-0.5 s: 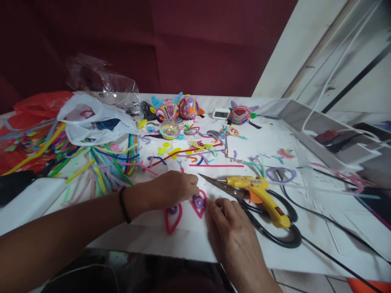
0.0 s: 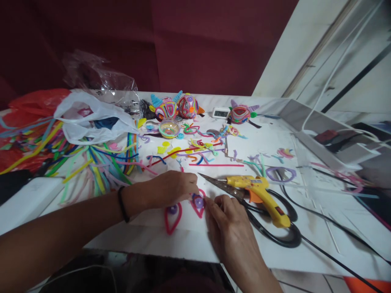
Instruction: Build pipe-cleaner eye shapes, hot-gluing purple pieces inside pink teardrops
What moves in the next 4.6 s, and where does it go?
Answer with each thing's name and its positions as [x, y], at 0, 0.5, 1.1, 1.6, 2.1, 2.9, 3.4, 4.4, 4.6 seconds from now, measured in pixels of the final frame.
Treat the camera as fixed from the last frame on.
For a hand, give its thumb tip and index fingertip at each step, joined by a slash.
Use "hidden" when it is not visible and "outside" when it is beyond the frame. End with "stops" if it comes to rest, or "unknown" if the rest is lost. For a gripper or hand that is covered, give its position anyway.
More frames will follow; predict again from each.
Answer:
yellow hot glue gun: [258, 190] [258, 190] [258, 190] [258, 190] [258, 190] [258, 188] [262, 186] [257, 198] [256, 199]
right hand: [209, 210]/[202, 201] [208, 209]/[201, 202] [209, 209]/[199, 200] [215, 215]/[206, 203] [246, 223]/[240, 206] [260, 201]/[262, 200] [266, 199]/[269, 205] [251, 211]/[254, 202] [251, 212]/[252, 202]

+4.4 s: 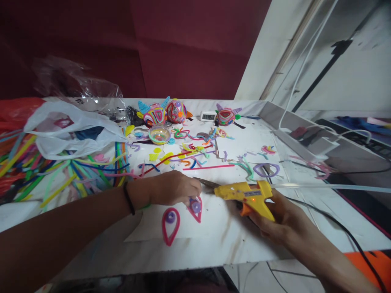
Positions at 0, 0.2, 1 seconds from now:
yellow hot glue gun: [251, 196] [250, 197] [242, 197]
right hand: [248, 210]/[249, 200] [248, 211]/[247, 200] [242, 210]/[240, 203]

